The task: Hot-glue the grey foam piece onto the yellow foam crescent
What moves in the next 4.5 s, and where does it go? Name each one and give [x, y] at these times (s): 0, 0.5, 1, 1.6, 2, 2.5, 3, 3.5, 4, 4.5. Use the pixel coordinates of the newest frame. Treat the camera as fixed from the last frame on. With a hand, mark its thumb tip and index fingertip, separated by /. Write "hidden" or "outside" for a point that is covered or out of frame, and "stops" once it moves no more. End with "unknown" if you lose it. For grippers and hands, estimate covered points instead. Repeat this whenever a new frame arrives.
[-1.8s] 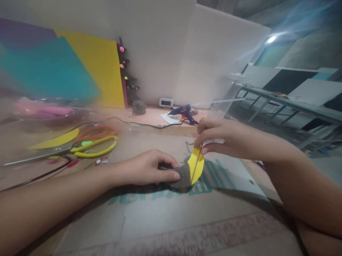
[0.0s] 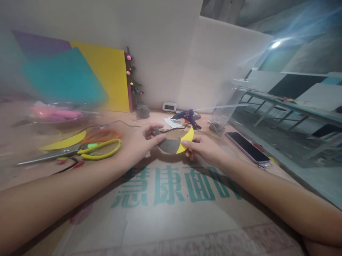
yellow foam crescent with grey covered half: [178, 146] [178, 139] [177, 141] [177, 142] [176, 142] [176, 142] [176, 142] [176, 142] [172, 142] [172, 144]
left hand: [167, 137]/[164, 128] [169, 146]/[168, 121] [169, 145]/[171, 133] [168, 146]/[171, 133] [168, 146]/[171, 134] [166, 146]/[171, 133] [166, 146]/[170, 134] [164, 143]/[170, 130] [168, 136]/[167, 138] [168, 136]/[169, 138]
right hand: [179, 143]/[183, 149] [184, 137]/[182, 151] [182, 140]/[180, 152] [181, 141]/[181, 153] [181, 141]/[180, 153] [181, 141]/[180, 154] [180, 142]/[180, 153] [180, 141]/[181, 156] [180, 141]/[181, 153] [185, 152]/[177, 141]

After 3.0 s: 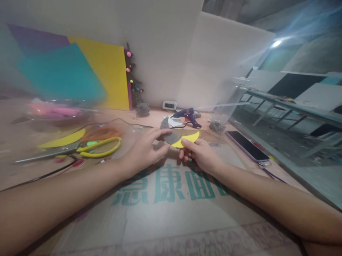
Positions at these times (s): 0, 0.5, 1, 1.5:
left hand: [167, 144]/[171, 132] [164, 141]/[171, 129] [168, 134]/[168, 137] [168, 134]/[169, 137]
right hand: [181, 140]/[180, 152] [181, 139]/[181, 154] [180, 139]/[181, 152] [185, 150]/[177, 139]

